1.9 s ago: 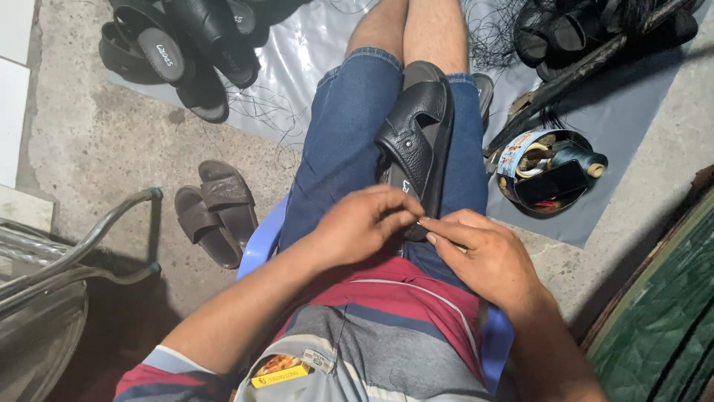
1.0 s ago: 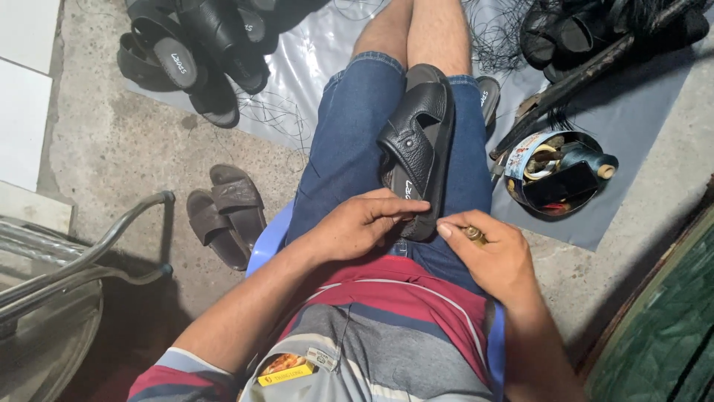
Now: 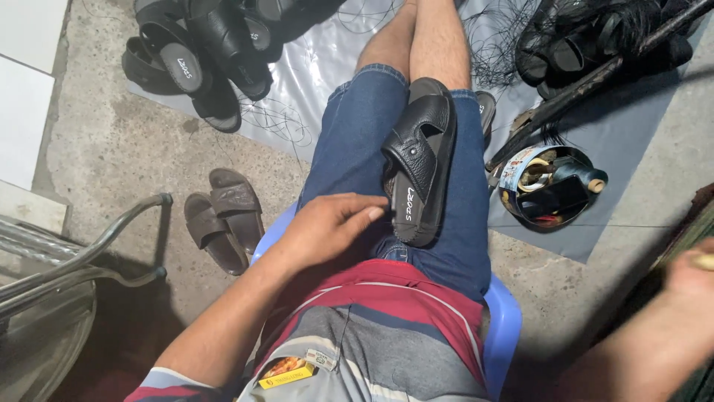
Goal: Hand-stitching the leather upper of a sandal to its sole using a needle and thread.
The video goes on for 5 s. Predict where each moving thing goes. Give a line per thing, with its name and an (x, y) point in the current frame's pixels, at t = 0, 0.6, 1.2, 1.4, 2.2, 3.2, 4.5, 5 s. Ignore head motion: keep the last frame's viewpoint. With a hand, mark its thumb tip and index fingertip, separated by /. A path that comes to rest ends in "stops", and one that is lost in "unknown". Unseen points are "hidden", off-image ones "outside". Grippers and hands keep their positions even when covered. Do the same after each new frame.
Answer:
brass-handled stitching awl: (449, 234) (472, 224) (474, 235) (475, 238) (477, 229) (453, 228) stops
black stitching thread: (417, 224) (439, 215) (441, 220) (439, 226) hidden (337, 189) (335, 191) (330, 190)
left hand: (380, 210)/(390, 204) (393, 234)/(397, 227) (401, 225)/(415, 211) (415, 236)/(412, 211) (375, 201)/(379, 207) (415, 232)/(413, 221) (415, 230)/(416, 225) (418, 231)/(419, 226)

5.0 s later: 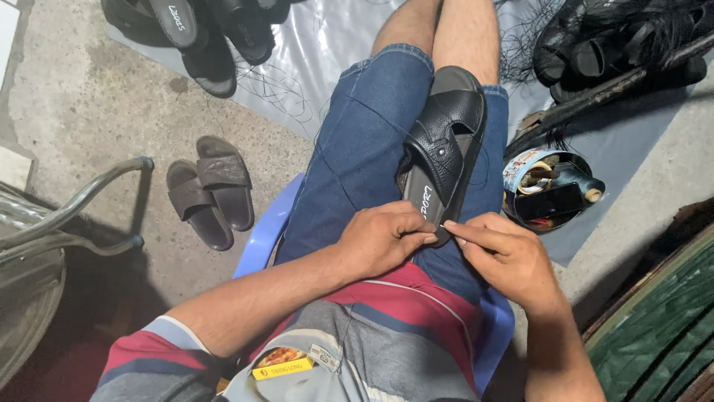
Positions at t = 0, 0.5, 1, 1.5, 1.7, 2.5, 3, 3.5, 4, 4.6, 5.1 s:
brass-handled stitching awl: (464, 237) (463, 238) (469, 242) (510, 246) (494, 242) (510, 241) (601, 236) (486, 226) (483, 232) (485, 248) (487, 238)
black stitching thread: (340, 184) (346, 181) (377, 173) (467, 229) (458, 227) (442, 206) (449, 213) (456, 220) (451, 226) (400, 193) (354, 163)
left hand: (431, 237)/(432, 232) (424, 237)/(423, 233) (440, 225)/(449, 217) (428, 219)/(458, 209) (422, 216)/(449, 206) (414, 208)/(426, 188) (406, 216)/(419, 195) (402, 252)/(405, 251) (425, 227)/(426, 211) (443, 251)/(453, 227) (184, 95)/(156, 68)
right hand: (461, 241)/(447, 227) (459, 241)/(446, 228) (458, 242)/(446, 228) (518, 261)/(492, 228) (469, 243)/(468, 226) (500, 216)/(499, 209) (564, 240)/(574, 213) (460, 225)/(463, 221) (454, 229)/(453, 225) (456, 249)/(455, 250) (483, 246)/(464, 219)

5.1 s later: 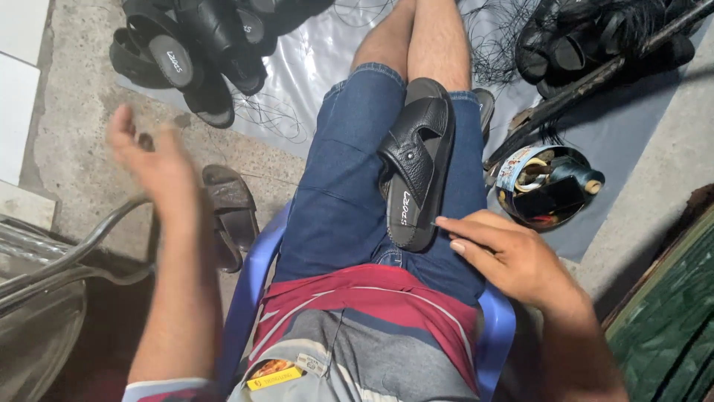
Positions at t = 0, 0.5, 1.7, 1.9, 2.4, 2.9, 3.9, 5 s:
brass-handled stitching awl: (463, 237) (448, 233) (450, 236) (446, 233) (448, 235) (448, 236) (465, 227) (473, 230)
black stitching thread: (335, 179) (342, 143) (324, 190) (330, 158) (350, 134) (346, 137) (432, 229) (435, 223)
left hand: (172, 133)/(147, 112) (414, 238)/(412, 223) (416, 235)/(416, 230) (414, 234)/(416, 230) (385, 236)/(388, 232) (409, 231)/(418, 208) (397, 240)/(419, 200) (393, 221)/(396, 219)
right hand: (460, 245)/(440, 221) (445, 236)/(428, 226) (447, 237)/(431, 230) (444, 235)/(430, 228) (444, 237)/(428, 228) (440, 241)/(425, 229) (435, 225)/(433, 235) (449, 226)/(451, 209)

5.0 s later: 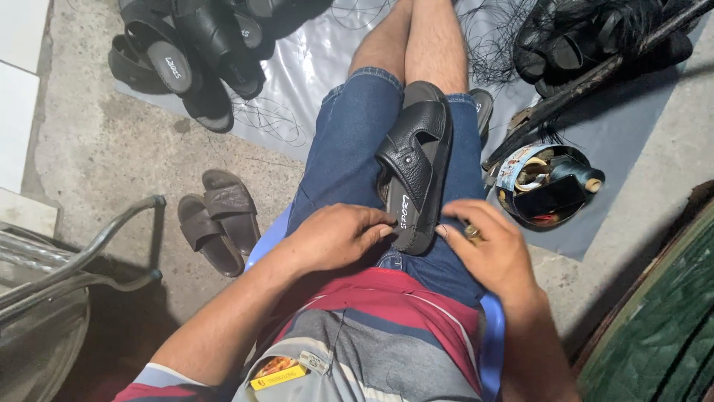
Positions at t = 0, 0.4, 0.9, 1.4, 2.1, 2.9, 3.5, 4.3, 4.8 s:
brass-handled stitching awl: (471, 231) (466, 223) (468, 227) (457, 224) (449, 231) stops
black stitching thread: (433, 226) (433, 224) (432, 223) (392, 206) (332, 179) (327, 189) stops
left hand: (391, 224)/(395, 222) (368, 252)/(382, 273) (406, 225)/(411, 214) (381, 209)/(387, 209) (409, 239)/(411, 218) (413, 231)/(413, 227) (414, 234)/(416, 229) (413, 235)/(415, 230) (405, 235)/(403, 232)
right hand: (448, 227)/(449, 211) (442, 221)/(442, 217) (438, 226)/(437, 224) (436, 231)/(428, 214) (444, 235)/(430, 223) stops

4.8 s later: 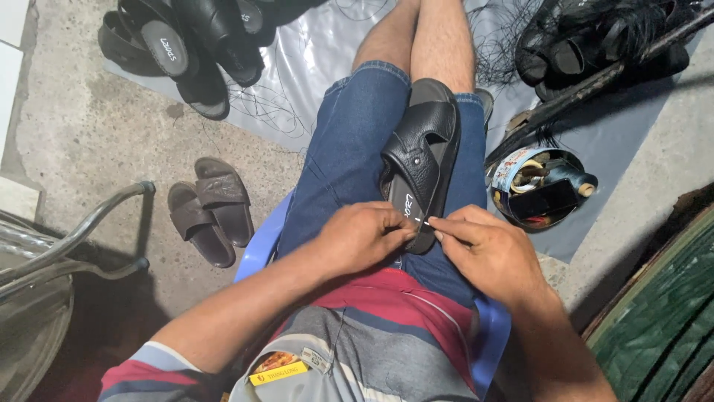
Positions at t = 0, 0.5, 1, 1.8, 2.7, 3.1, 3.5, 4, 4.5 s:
brass-handled stitching awl: (448, 231) (454, 235) (501, 234) (432, 239) (472, 225) (470, 224) (471, 226) (491, 211) (460, 230)
black stitching thread: (332, 190) (334, 186) (447, 223) (404, 230) (444, 215) (442, 217) (438, 220) (429, 223) (417, 226)
left hand: (408, 235)/(406, 232) (418, 227)/(426, 216) (416, 219)/(438, 207) (395, 233)/(405, 187) (398, 238)/(395, 236) (409, 271)/(428, 272) (405, 217)/(414, 206) (342, 180)/(356, 192) (353, 192)/(358, 184)
right hand: (442, 237)/(431, 225) (443, 238)/(432, 225) (495, 247)/(466, 223) (415, 234)/(406, 224) (446, 222)/(446, 214) (444, 217)/(446, 210) (445, 220)/(446, 218) (481, 217)/(465, 199) (456, 237)/(439, 221)

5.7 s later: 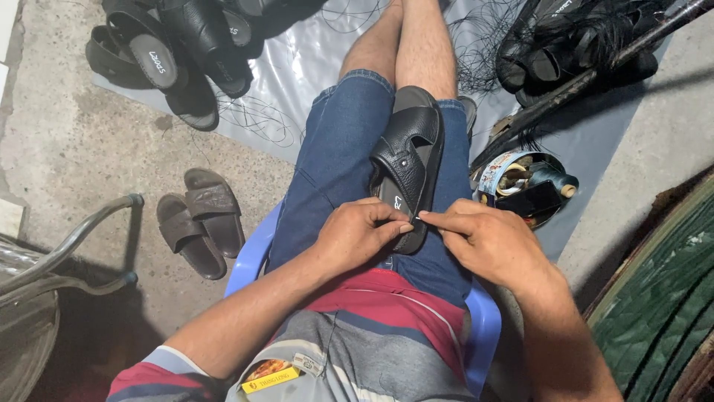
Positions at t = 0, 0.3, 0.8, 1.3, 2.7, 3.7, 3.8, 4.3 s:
brass-handled stitching awl: (442, 226) (442, 228) (440, 229) (440, 228) (443, 225) (474, 243) (464, 232) (449, 226)
black stitching thread: (329, 192) (324, 195) (318, 199) (320, 194) (418, 213) (428, 226) (429, 223) (411, 220)
left hand: (405, 225)/(407, 220) (409, 228)/(409, 222) (410, 230)/(411, 223) (406, 229)/(408, 223) (406, 227)/(414, 205) (399, 211)/(424, 194) (396, 210)/(420, 196) (393, 235)/(407, 195)
right hand: (445, 231)/(423, 218) (447, 234)/(424, 221) (438, 236)/(421, 222) (437, 229)/(422, 220) (430, 230)/(422, 218) (447, 248)/(448, 208) (435, 236)/(439, 211) (426, 226)/(417, 223)

